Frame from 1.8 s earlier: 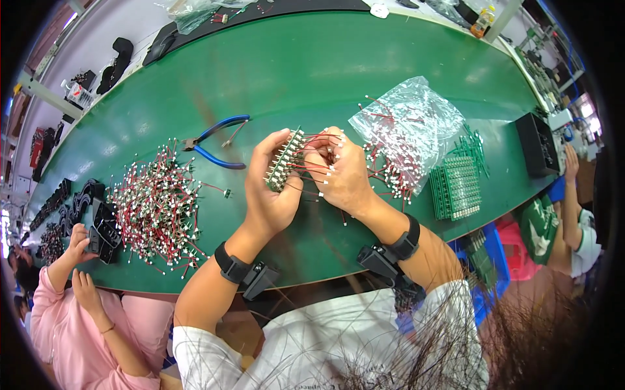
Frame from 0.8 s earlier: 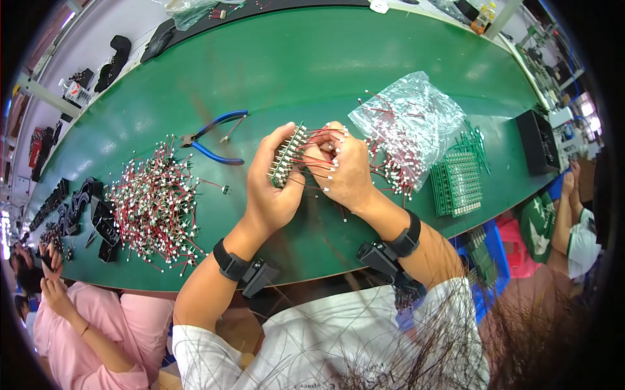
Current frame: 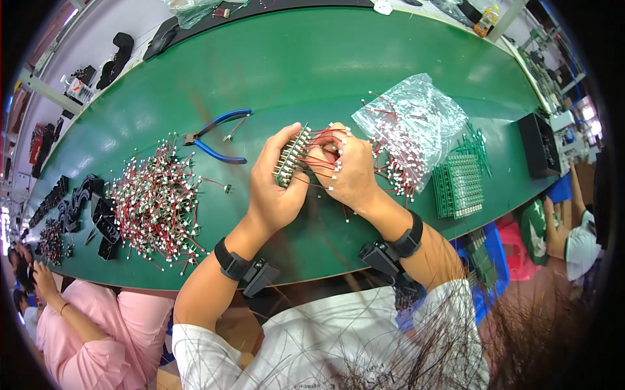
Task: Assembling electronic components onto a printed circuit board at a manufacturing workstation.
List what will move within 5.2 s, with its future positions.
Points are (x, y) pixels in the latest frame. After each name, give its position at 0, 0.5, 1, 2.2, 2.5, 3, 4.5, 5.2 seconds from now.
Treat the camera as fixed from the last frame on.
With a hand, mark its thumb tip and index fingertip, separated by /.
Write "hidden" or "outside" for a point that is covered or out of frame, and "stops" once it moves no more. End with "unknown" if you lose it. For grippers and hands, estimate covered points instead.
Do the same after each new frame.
green circuit board panel with white sockets: (293, 156) (290, 155) (289, 155) (266, 141) (253, 136) (257, 138) (289, 154) (289, 154)
left hand: (300, 168)/(296, 127) (296, 169)/(291, 126) (295, 168)/(291, 125) (279, 148)/(262, 116) (262, 138)/(243, 114) (267, 143)/(249, 113) (296, 165)/(289, 125) (296, 164)/(292, 125)
right hand: (306, 149)/(316, 144) (308, 147)/(315, 143) (309, 145)/(314, 142) (311, 144)/(308, 134) (307, 148)/(297, 134) (305, 154)/(302, 151) (307, 152)/(310, 149) (307, 154)/(307, 145)

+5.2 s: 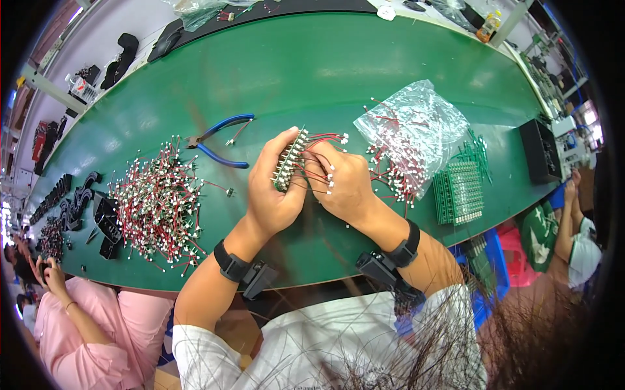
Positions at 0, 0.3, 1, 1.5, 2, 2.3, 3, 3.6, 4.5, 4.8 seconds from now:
green circuit board panel with white sockets: (290, 160) (290, 160) (292, 159) (294, 159) (294, 161) (296, 160) (265, 138) (265, 137) (290, 154) (293, 155)
left hand: (297, 170)/(294, 131) (296, 170)/(294, 131) (297, 172)/(296, 133) (296, 172)/(297, 133) (293, 175)/(297, 133) (294, 177)/(299, 134) (275, 148)/(254, 114) (273, 145)/(265, 120) (301, 166)/(293, 125) (300, 168)/(295, 123)
right hand: (309, 160)/(309, 150) (310, 160)/(310, 152) (312, 161)/(313, 154) (312, 160)/(314, 153) (313, 157)/(317, 153) (315, 158)/(317, 154) (322, 147)/(310, 131) (302, 168)/(288, 161) (308, 155)/(310, 149) (316, 160)/(315, 156)

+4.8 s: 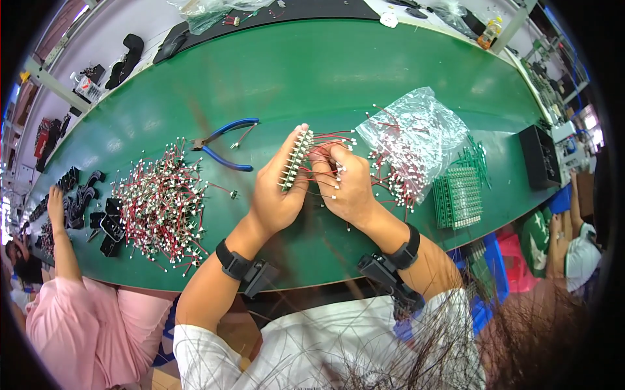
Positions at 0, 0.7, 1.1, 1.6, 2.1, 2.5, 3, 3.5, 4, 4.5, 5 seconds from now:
green circuit board panel with white sockets: (297, 159) (298, 161) (298, 162) (300, 163) (301, 160) (297, 163) (301, 163) (301, 163) (255, 136) (265, 141) (272, 140)
small bunch of red connector wires: hidden hidden hidden hidden hidden hidden hidden hidden (350, 204) (350, 204) (336, 214)
right hand: (318, 164)/(318, 160) (312, 161)/(318, 158) (311, 161)/(315, 160) (312, 164)/(319, 161) (312, 164)/(320, 160) (311, 165)/(320, 163) (310, 163)/(320, 161) (316, 160)/(320, 159) (331, 156)/(324, 146) (370, 208)/(335, 166) (366, 205)/(361, 197)

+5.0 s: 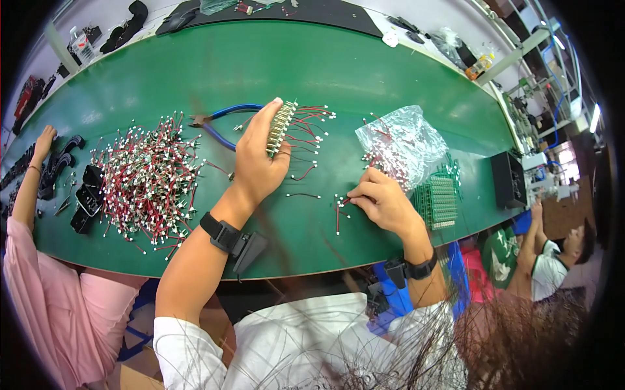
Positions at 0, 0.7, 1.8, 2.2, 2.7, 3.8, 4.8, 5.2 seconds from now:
green circuit board panel with white sockets: (281, 128) (277, 124) (288, 139) (304, 151) stops
small bunch of red connector wires: (350, 200) (360, 162) (357, 154) (364, 153) (364, 154) (360, 155) (358, 154) (363, 154)
left hand: (282, 143)/(280, 102) (281, 133)/(275, 99) (297, 148)/(289, 117) (311, 165)/(308, 125) (313, 170)/(314, 127) (312, 171)/(315, 127) (308, 169)/(318, 126) (305, 170)/(316, 126)
right hand: (355, 202)/(352, 194) (354, 147)/(353, 148) (316, 165)/(318, 162) (316, 163)/(319, 151) (316, 166)/(324, 153) (318, 168)/(326, 160) (319, 168)/(326, 159) (322, 165)/(328, 153)

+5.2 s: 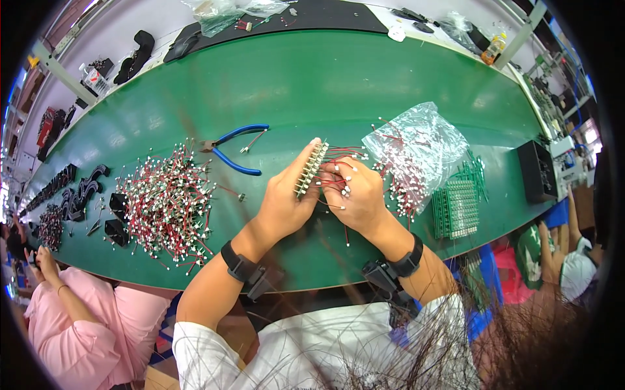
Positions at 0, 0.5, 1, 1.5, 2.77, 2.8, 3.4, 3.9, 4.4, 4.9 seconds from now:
green circuit board panel with white sockets: (311, 169) (314, 169) (314, 169) (282, 146) (304, 161) (304, 161) (308, 164) (310, 167) (309, 164) (281, 147)
small bunch of red connector wires: (334, 178) (337, 180) (336, 179) (329, 177) (330, 174) (331, 175) (330, 180) (332, 181) (332, 178) (316, 179)
left hand: (312, 186)/(316, 141) (313, 187)/(318, 142) (314, 185)/(318, 142) (292, 156)/(284, 131) (311, 172)/(305, 134) (312, 174)/(306, 135) (312, 181)/(309, 137) (306, 179)/(314, 135) (310, 182)/(314, 138) (292, 155)/(287, 132)
right hand: (325, 180)/(329, 168) (327, 177)/(329, 168) (324, 177)/(329, 168) (325, 173)/(329, 165) (316, 173)/(317, 167) (317, 173)/(317, 167) (319, 175)/(319, 169) (321, 176)/(319, 168) (318, 176)/(323, 170) (316, 182)/(315, 171)

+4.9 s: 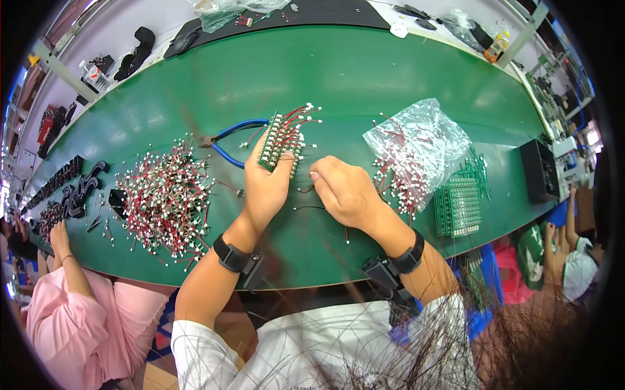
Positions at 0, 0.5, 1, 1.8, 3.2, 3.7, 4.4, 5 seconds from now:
green circuit board panel with white sockets: (280, 142) (292, 147) (305, 159) (308, 160) (285, 143) (298, 151) (306, 157) (309, 156)
small bunch of red connector wires: (315, 175) (322, 180) (328, 178) (327, 178) (314, 177) (325, 178) stops
left hand: (291, 151)/(286, 127) (301, 158)/(296, 129) (313, 176)/(312, 135) (309, 179)/(313, 135) (295, 155)/(289, 129) (303, 168)/(299, 131) (310, 173)/(306, 130) (304, 177)/(308, 131)

